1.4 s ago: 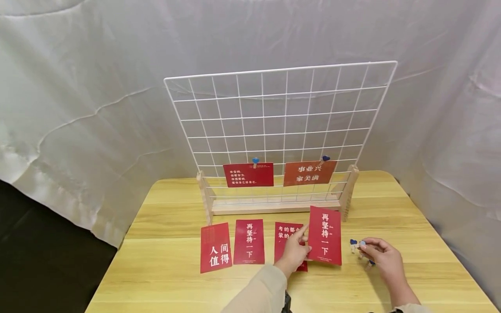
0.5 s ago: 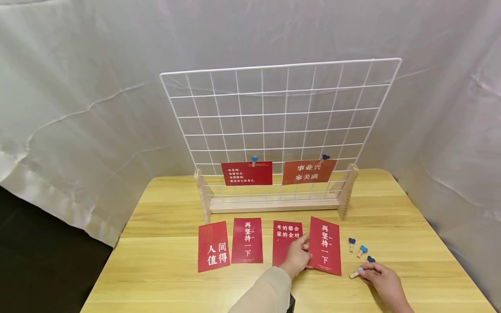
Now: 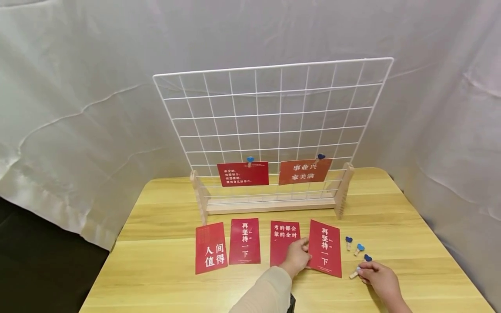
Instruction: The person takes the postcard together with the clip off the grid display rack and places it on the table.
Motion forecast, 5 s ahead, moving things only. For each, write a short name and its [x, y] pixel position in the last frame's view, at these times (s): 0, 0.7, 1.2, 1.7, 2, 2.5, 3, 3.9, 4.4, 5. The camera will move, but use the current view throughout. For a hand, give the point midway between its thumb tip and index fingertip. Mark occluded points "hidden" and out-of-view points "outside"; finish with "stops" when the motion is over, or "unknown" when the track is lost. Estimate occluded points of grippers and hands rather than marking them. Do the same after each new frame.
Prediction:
red postcard with vertical text: [325, 249] [328, 250] [322, 261] stops
left hand: [312, 247] [315, 246] [312, 241] [308, 232] [297, 225] [280, 219] [260, 211] [231, 192] [221, 183] [224, 179]
right hand: [359, 268] [359, 267] [364, 261] [348, 244] [338, 237] [313, 219] [295, 201] [269, 174] [257, 161] [249, 159]

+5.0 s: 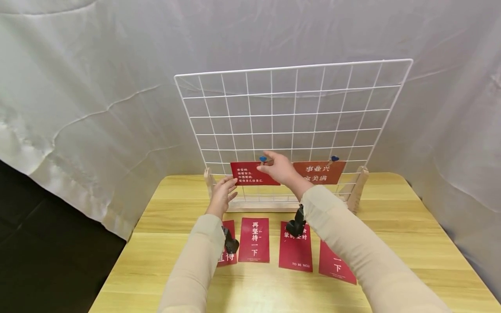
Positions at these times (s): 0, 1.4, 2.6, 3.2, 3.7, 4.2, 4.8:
red postcard with four lines of small text: [255, 174] [254, 176] [252, 183] [258, 191] [260, 202] [259, 216] [259, 237]
light blue heart clip: [263, 161] [262, 163] [269, 161] [272, 169] [281, 181] [289, 195] [306, 222]
left hand: [237, 177] [235, 177] [231, 182] [235, 191] [237, 202] [236, 217] [236, 236]
right hand: [262, 158] [263, 159] [269, 158] [274, 164] [285, 179] [292, 193] [311, 217]

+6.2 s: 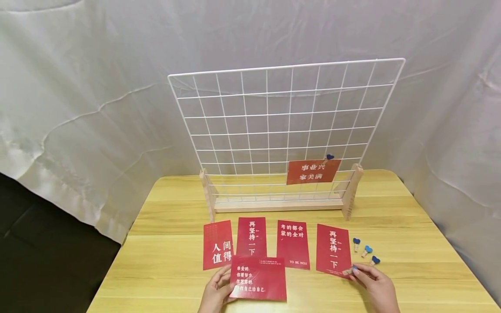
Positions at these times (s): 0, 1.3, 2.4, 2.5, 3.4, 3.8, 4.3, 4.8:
red postcard with four lines of small text: [258, 278] [255, 291] [259, 293] stops
light blue heart clip: [352, 272] [365, 289] stops
left hand: [235, 274] [232, 288] [239, 261] [244, 252] [271, 196] [283, 180] [290, 174] [293, 170]
right hand: [352, 265] [364, 283] [356, 257] [353, 249] [338, 186] [337, 164] [333, 156] [331, 154]

